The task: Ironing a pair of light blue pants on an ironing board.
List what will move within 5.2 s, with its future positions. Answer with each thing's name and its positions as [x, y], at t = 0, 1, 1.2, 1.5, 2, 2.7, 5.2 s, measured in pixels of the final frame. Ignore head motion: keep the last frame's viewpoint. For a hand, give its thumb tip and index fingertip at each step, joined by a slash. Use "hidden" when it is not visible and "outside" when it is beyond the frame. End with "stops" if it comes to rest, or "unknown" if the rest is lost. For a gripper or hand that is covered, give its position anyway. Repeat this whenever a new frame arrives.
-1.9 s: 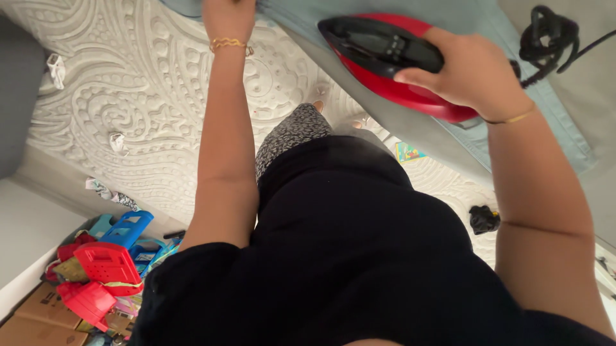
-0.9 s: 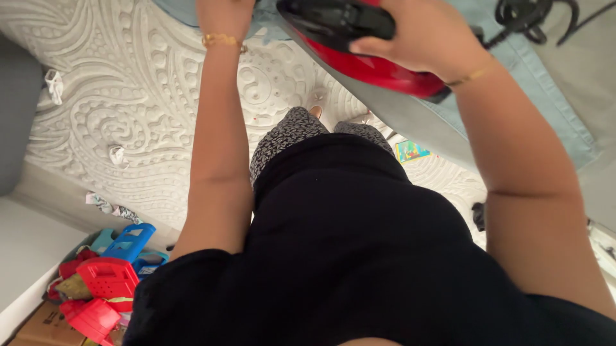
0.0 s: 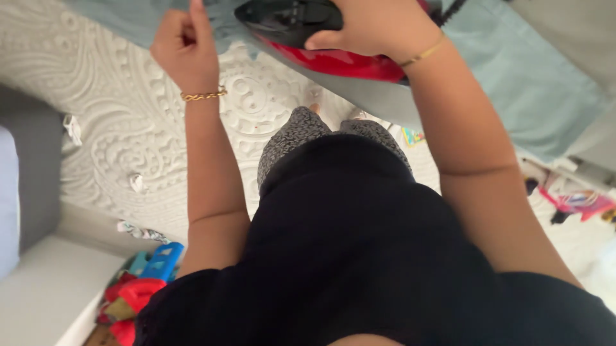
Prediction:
red and black steam iron: [327, 34] [479, 89] [492, 99] [499, 100] [499, 99] [512, 88] [500, 20]
left hand: [198, 1]/[196, 34] outside/[318, 26] [356, 9]/[337, 36] [361, 15]/[342, 43] [371, 55]/[354, 62] [370, 79]/[356, 80] [392, 80]/[377, 89]
right hand: [310, 49]/[322, 6] [474, 107]/[498, 85] [488, 118]/[510, 98] [495, 122]/[521, 105] [493, 122]/[524, 107] [506, 111]/[543, 91] [492, 26]/outside

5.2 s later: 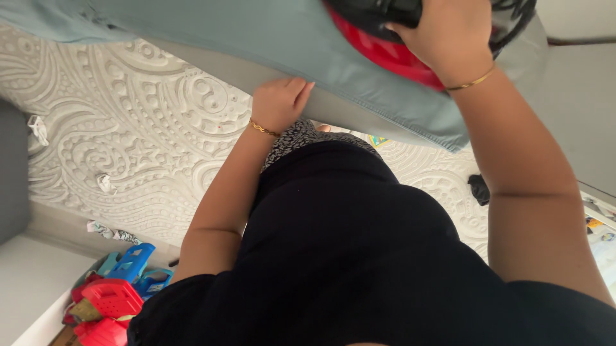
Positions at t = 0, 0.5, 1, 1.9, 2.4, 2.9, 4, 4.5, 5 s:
red and black steam iron: [399, 29] [397, 34] [405, 38] [380, 17] [372, 28] [364, 40] outside [297, 7] [288, 24]
left hand: [312, 85]/[298, 93] [308, 84]/[293, 92] [306, 83]/[289, 92] [307, 105]/[295, 113] [289, 95]/[278, 102] outside unknown
right hand: [394, 34]/[416, 1] [389, 53]/[424, 18] [399, 47]/[435, 12] [373, 17]/outside unknown

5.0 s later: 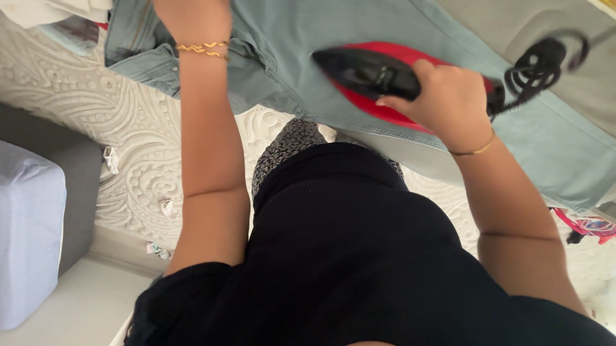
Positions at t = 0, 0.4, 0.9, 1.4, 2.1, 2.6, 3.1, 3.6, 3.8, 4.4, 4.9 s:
red and black steam iron: [395, 85] [355, 74] [344, 66] [345, 62] [500, 113] [568, 129] [594, 146] [606, 154] [601, 155] [595, 152] [590, 157]
left hand: outside outside outside outside [389, 46]/[400, 26] [436, 126]/[441, 124] [458, 141]/[460, 143] [444, 136]/[444, 139] [448, 134]/[451, 134] [428, 114]/[427, 115] [424, 110]/[422, 111]
right hand: [380, 110]/[422, 83] [341, 98]/[379, 72] [328, 90]/[367, 65] [324, 85]/[359, 60] [483, 130]/[527, 111] [563, 149]/[600, 135] outside/[610, 151] outside outside outside outside

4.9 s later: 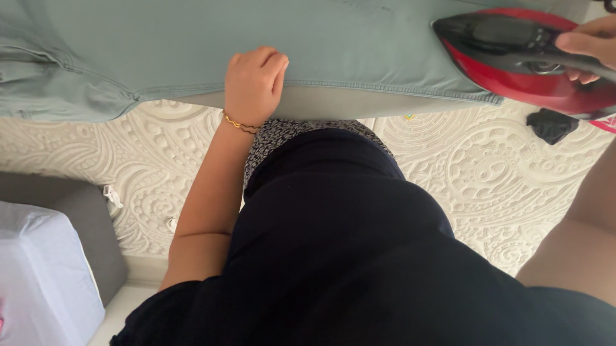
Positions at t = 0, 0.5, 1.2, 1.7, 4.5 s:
red and black steam iron: [527, 58] [499, 47] [379, 2] outside outside
left hand: [285, 62]/[284, 64] [292, 78]/[290, 75] [299, 94]/[295, 90] [296, 96]/[292, 93] [327, 88]/[330, 85]
right hand: [561, 41]/[561, 53] [514, 75]/[525, 50] [370, 6]/outside outside outside

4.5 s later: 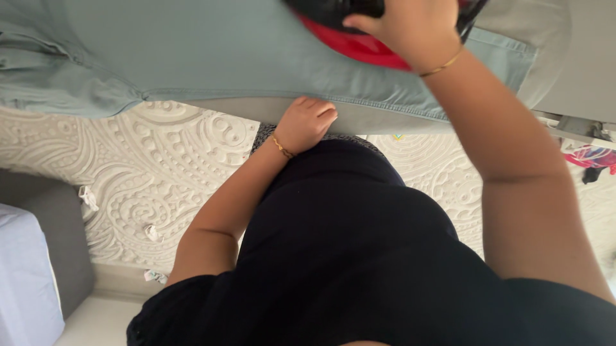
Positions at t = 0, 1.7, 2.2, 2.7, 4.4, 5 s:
red and black steam iron: [366, 27] hidden [417, 86] [486, 105] [462, 39] [457, 40]
left hand: [330, 119]/[333, 116] [307, 132]/[310, 128] [335, 116]/[335, 112] [384, 129]/[385, 125] [424, 43]/outside [401, 32]/outside

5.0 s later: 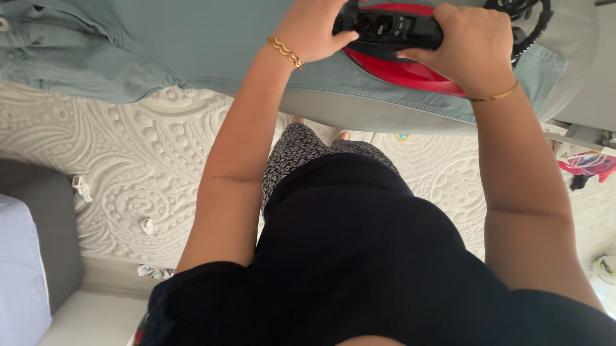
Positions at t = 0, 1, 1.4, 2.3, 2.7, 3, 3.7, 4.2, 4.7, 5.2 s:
red and black steam iron: [404, 46] [403, 52] [411, 55] [457, 41] [470, 70] [428, 47] [413, 30] [446, 92] [470, 82] [421, 47]
left hand: [353, 36]/[352, 0] [351, 65]/[355, 20] [360, 66]/[365, 23] [291, 52]/[286, 33] [313, 88]/[314, 77] [357, 54]/[343, 12] [409, 65]/outside [341, 76]/[329, 41] [331, 87]/[321, 67] [318, 95]/[303, 80]
right hand: [409, 62]/[450, 40] [418, 73]/[443, 50] [421, 75]/[451, 50] [469, 56]/[506, 30] [474, 83]/[511, 62] [425, 62]/[459, 32] [402, 49]/[436, 16] [446, 112]/[476, 87] [478, 99]/[504, 78] [420, 59]/[438, 17]

